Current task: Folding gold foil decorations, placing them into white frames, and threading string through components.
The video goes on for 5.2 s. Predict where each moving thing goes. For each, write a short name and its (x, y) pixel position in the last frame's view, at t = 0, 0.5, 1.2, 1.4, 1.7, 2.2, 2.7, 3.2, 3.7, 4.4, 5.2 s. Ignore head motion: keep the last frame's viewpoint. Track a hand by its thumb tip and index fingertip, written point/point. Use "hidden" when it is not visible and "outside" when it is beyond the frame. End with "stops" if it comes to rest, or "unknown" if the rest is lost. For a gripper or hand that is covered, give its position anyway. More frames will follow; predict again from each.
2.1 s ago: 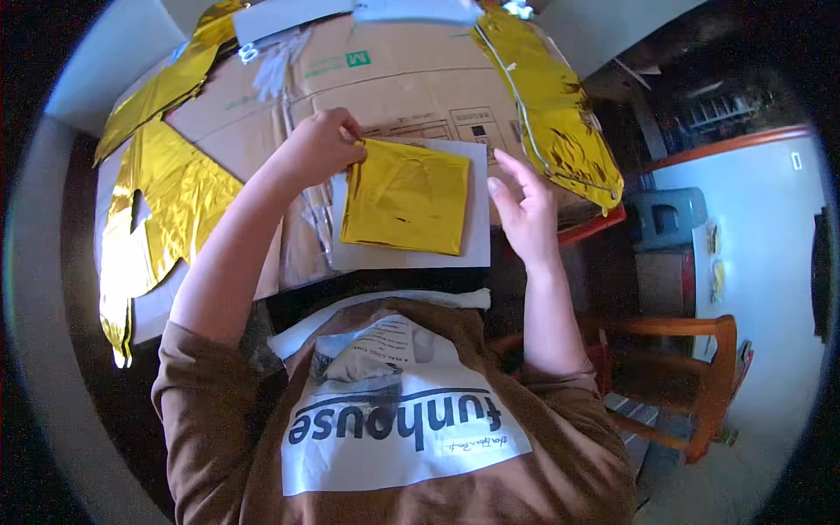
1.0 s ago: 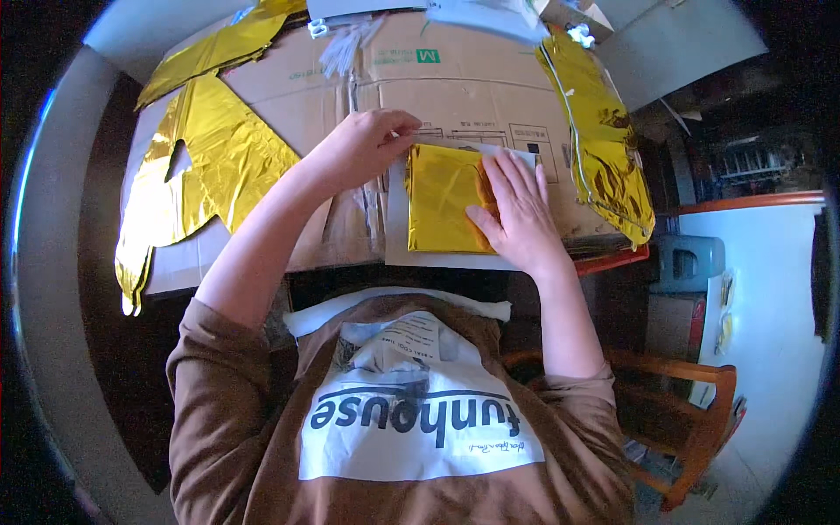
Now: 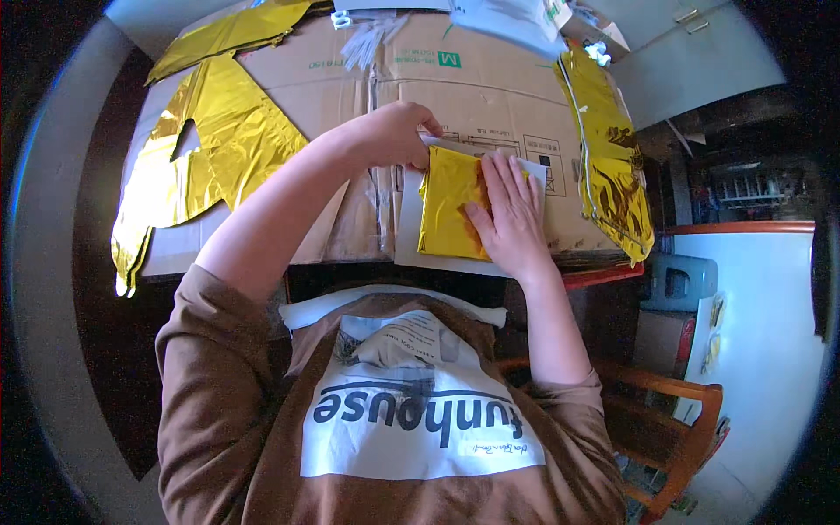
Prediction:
folded gold foil balloon: (466, 205) (466, 206) (467, 210) (467, 212) (467, 209) (464, 209) (477, 218) (475, 222) (475, 225) (477, 224) (479, 231)
white backing card: (470, 209) (471, 211) (470, 216) (467, 217) (468, 215) (465, 214) (473, 223) (471, 226) (470, 228) (463, 227) (462, 232)
left hand: (427, 166)/(432, 136) (429, 162)/(434, 132) (430, 169)/(431, 155) (431, 171)/(433, 151) (427, 170)/(425, 148) (415, 172)/(423, 154) (446, 182)/(439, 151) (439, 186)/(437, 152) (448, 187)/(437, 162) (456, 171)/(465, 174) (455, 182)/(455, 190)
right hand: (471, 206)/(489, 160) (471, 205)/(490, 161) (482, 206)/(491, 166) (486, 207)/(493, 165) (487, 205)/(493, 164) (487, 205)/(494, 164) (500, 204)/(502, 158) (503, 196)/(499, 168) (498, 206)/(498, 192) (510, 211)/(490, 198) (509, 219)/(491, 204)

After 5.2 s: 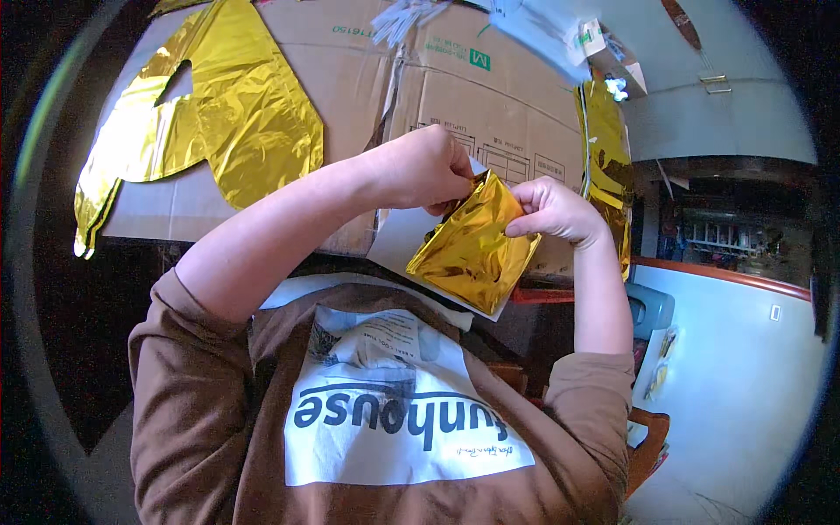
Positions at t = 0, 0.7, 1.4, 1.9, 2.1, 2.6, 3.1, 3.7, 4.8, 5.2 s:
folded gold foil balloon: (478, 243) (478, 246) (478, 242) (476, 234) (475, 229) (468, 231) (466, 224) (475, 206) (476, 209) (483, 210)
white backing card: (459, 240) (461, 239) (462, 232) (465, 232) (465, 227) (468, 228) (468, 224) (475, 208) (476, 210) (483, 211)
left hand: (467, 190)/(462, 196) (466, 193)/(460, 194) (474, 180)/(459, 199) (468, 179)/(448, 185) (463, 172)/(446, 181) (456, 173)/(442, 170) (450, 228)/(473, 175) (455, 219)/(469, 155) (457, 233)/(468, 158) (460, 229)/(472, 151)
right hand: (509, 236)/(492, 216) (505, 232)/(494, 221) (503, 226)/(491, 216) (501, 223)/(491, 214) (500, 218)/(494, 207) (472, 238)/(507, 192) (465, 233)/(502, 185) (488, 214)/(518, 165) unknown

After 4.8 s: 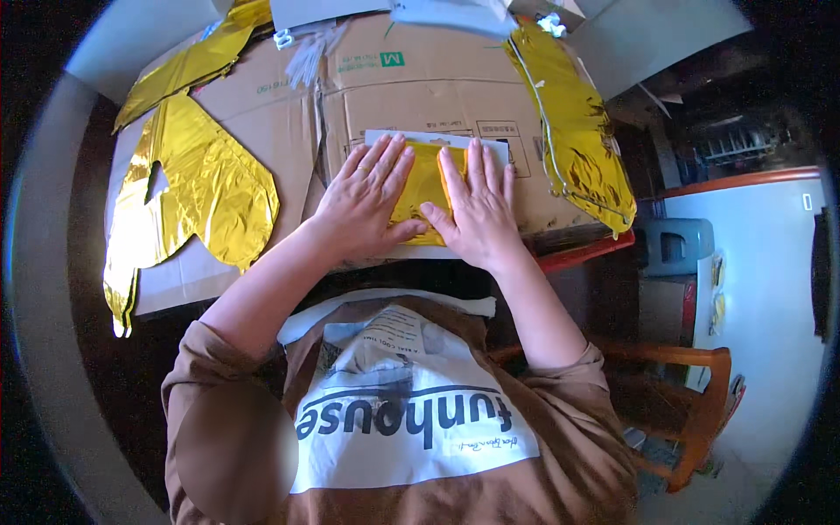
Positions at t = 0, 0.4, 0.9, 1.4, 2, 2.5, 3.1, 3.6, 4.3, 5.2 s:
clear plastic bag with warning text: hidden hidden hidden hidden (443, 1) outside (422, 21) (426, 43) (352, 49) (380, 56)
left hand: (420, 223)/(405, 151) (422, 218)/(406, 144) (425, 243)/(408, 150) (438, 234)/(402, 145) (439, 236)/(398, 148) (396, 155)/(379, 99) (356, 14)/(369, 16) (368, 25)/(369, 27) (367, 45)/(368, 43) (367, 74)/(339, 27)

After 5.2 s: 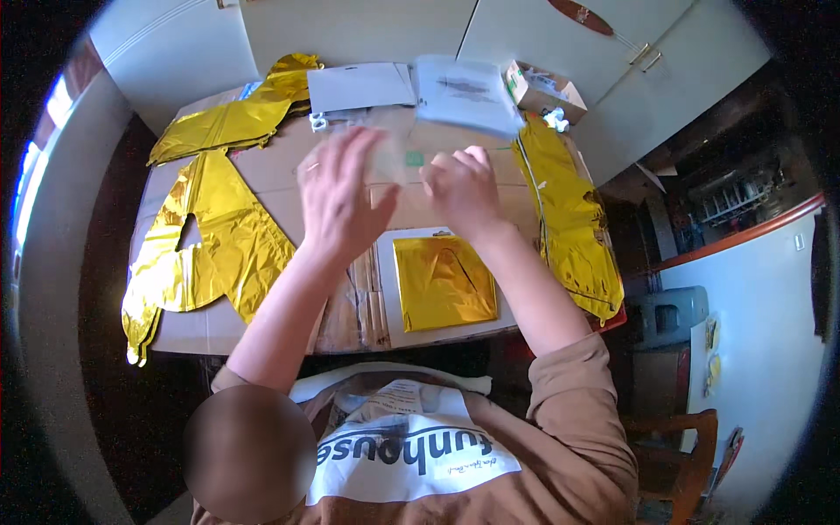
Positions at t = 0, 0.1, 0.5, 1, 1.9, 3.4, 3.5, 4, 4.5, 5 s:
folded gold foil balloon: (445, 282) (445, 282) (445, 282) (442, 283) (444, 322) (458, 316) (455, 320) (436, 323) (420, 352) (417, 337)
white backing card: (445, 285) (445, 285) (445, 285) (442, 286) (445, 321) (461, 314) (458, 319) (439, 323) (419, 357) (418, 346)
clear plastic bag with warning text: (404, 164) (400, 174) (412, 184) (442, 198) (444, 218) (446, 244) (444, 257) (427, 264) (413, 304) (417, 329)
left hand: (394, 185)/(375, 141) (412, 200)/(402, 158) (405, 194)/(405, 181) (411, 202)/(408, 197) (417, 231)/(419, 225) (441, 277)/(438, 268) (436, 290)/(438, 281) (389, 287)/(395, 272) (378, 366)/(394, 350) (392, 426)/(378, 354)
right hand: (433, 176)/(435, 178) (434, 184)/(436, 184) (441, 195)/(441, 186) (463, 266)/(495, 223) (462, 358)/(465, 336) (474, 340)/(481, 316) (469, 345)/(475, 320) (455, 354)/(467, 326) (498, 368)/(498, 339) (496, 375)/(489, 351)

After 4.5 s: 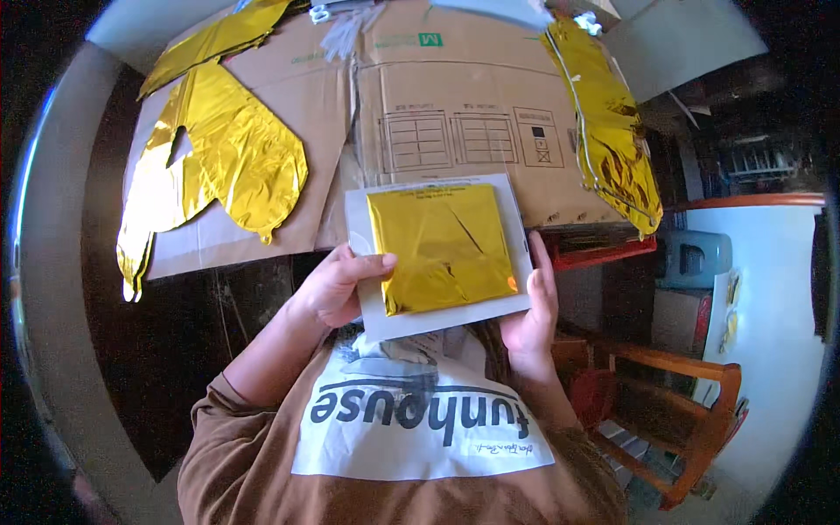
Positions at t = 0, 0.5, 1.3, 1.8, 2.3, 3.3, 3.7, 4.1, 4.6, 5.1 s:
folded gold foil balloon: (441, 248) (438, 230) (447, 206) (448, 203) (450, 186) (455, 169) (454, 162) (449, 152) (441, 156) (452, 159)
white backing card: (440, 255) (439, 242) (444, 215) (444, 209) (445, 191) (449, 171) (450, 165) (443, 154) (441, 155) (448, 156)
clear plastic bag with warning text: (433, 188) (437, 217) (446, 212) (445, 209) (445, 192) (449, 175) (450, 170) (443, 159) stops
left hand: (389, 260)/(410, 243) (405, 336)/(390, 248) (396, 288)/(390, 259) (401, 276)/(379, 227) (388, 264)/(369, 203) (403, 231)/(404, 209) (397, 228)/(404, 210) (403, 229)/(409, 208) (407, 229)/(411, 210) (408, 232)/(409, 216)
right hand: (533, 270)/(532, 238) (530, 280)/(521, 252) (503, 282)/(501, 253) (505, 272)/(505, 258) (496, 253)/(506, 246) (454, 266)/(456, 240) (449, 259)/(454, 227) (408, 255)/(429, 204) (420, 258)/(436, 213) (407, 33)/(417, 35)

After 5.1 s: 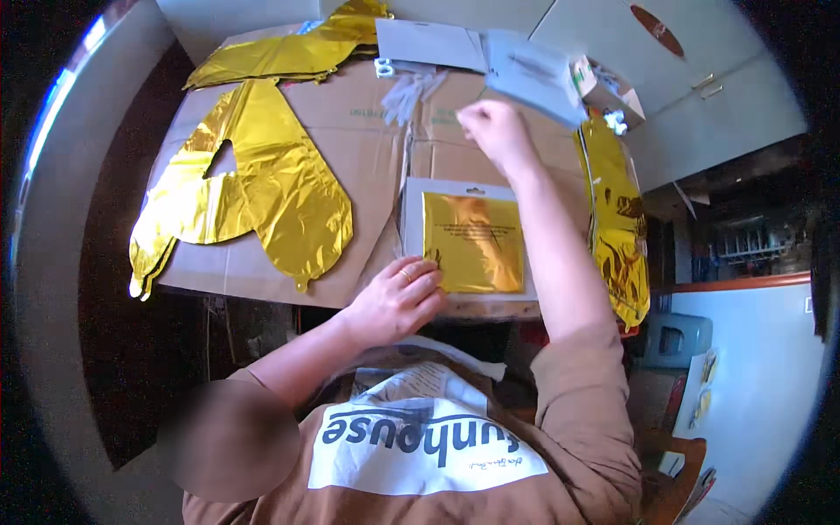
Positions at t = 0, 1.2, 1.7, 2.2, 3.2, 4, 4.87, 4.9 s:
thin adhesive liner strip: hidden hidden hidden hidden hidden (508, 334) (402, 320) (382, 320)
left hand: (429, 306)/(433, 294) (429, 296)/(434, 288) (431, 302)/(439, 290) (462, 298)/(483, 277) (474, 298)/(494, 282) (474, 306)/(496, 293) (372, 329)/(374, 321) (346, 329)/(348, 323)
right hand: (456, 115)/(463, 117) (498, 331)/(504, 324) (514, 304)/(529, 279) (524, 294)/(525, 273) (529, 313)/(537, 302) (517, 350)/(527, 348) (502, 303)/(512, 301) (502, 304)/(512, 301)

